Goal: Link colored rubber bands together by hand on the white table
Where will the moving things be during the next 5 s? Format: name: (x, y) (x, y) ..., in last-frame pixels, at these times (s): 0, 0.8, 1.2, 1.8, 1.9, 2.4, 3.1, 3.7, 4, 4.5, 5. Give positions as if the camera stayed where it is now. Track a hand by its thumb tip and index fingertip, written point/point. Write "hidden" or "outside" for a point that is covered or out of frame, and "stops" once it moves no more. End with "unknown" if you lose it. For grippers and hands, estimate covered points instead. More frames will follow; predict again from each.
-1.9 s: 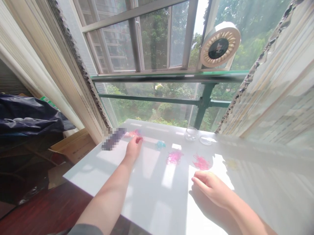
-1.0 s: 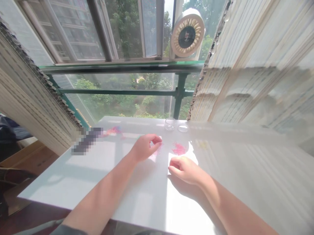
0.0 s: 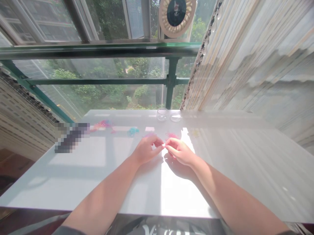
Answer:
small pinkish-purple rubber band: (164, 146) (161, 146) (154, 139) (145, 138) (145, 138) (145, 139) hidden hidden hidden hidden hidden
left hand: (162, 146)/(163, 147) (159, 147)/(161, 150) (152, 142)/(153, 144) (143, 140)/(145, 141) (143, 140)/(145, 141) (143, 141)/(145, 141) (154, 145)/(155, 147) (160, 151)/(162, 151) (159, 151)/(161, 151) (163, 155)/(162, 151) (159, 149)/(162, 151)

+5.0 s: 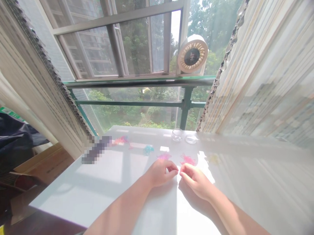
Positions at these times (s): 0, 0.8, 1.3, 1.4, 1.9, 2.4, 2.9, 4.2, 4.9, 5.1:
left hand: (175, 173)/(178, 174) (176, 172)/(178, 174) (175, 173)/(178, 175) (175, 173)/(177, 175) (176, 173)/(177, 175) (163, 160)/(164, 162) (160, 158)/(162, 159) (130, 149)/(129, 148) (129, 147)/(129, 147) (135, 146)/(135, 146)

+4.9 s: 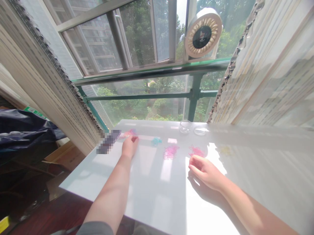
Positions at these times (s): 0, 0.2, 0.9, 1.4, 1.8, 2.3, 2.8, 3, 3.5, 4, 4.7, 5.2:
small pink rubber band: (138, 138) (143, 137) (193, 157) (191, 158) stops
left hand: (138, 139)/(138, 140) (143, 138)/(143, 138) (190, 157)/(195, 159) (187, 157)/(191, 160) (188, 159)/(192, 162) (189, 161)/(192, 163) (189, 161)/(191, 162) (189, 160)/(191, 162) (188, 160)/(189, 161) stops
right hand: (190, 166)/(194, 171) (190, 165)/(194, 171) (192, 159)/(194, 163) stops

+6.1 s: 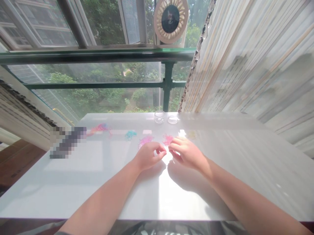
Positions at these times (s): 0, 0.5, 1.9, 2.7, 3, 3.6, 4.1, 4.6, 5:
left hand: (164, 153)/(165, 155) (165, 155)/(166, 157) (164, 154)/(165, 156) (164, 154)/(165, 156) (162, 152)/(163, 154) (160, 151)/(161, 152) (110, 139)/(103, 136) (107, 138)/(108, 139) (107, 138)/(109, 138)
right hand: (173, 150)/(172, 155) (173, 155)/(172, 159) (174, 152)/(168, 146) (174, 154)/(172, 157) (177, 145)/(175, 147) (182, 144)/(179, 146) (179, 148)/(178, 150) stops

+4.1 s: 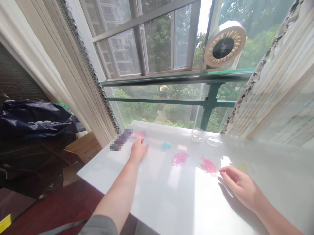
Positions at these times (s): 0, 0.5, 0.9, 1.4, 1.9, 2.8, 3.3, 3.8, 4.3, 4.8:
small pale pink rubber band: hidden hidden (146, 142) (146, 140) (157, 142) (213, 174) (209, 177) stops
left hand: (148, 144)/(144, 140) (146, 143)/(146, 144) (146, 142)/(147, 143) (146, 141)/(146, 141) (157, 143)/(158, 143) (210, 176)/(210, 175) (206, 178)/(207, 177) stops

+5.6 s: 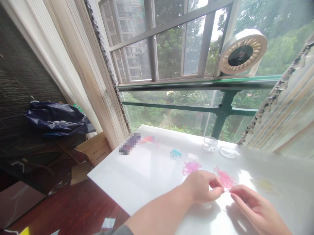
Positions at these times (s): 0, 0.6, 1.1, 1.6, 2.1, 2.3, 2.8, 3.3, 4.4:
right hand: (231, 198)/(231, 198) (233, 195)/(230, 198) (233, 195)/(235, 202) (233, 195)/(230, 192) (233, 195)/(230, 193) (233, 195)/(231, 198) (236, 194)/(235, 198) (234, 195)/(232, 198) (236, 196)/(235, 199)

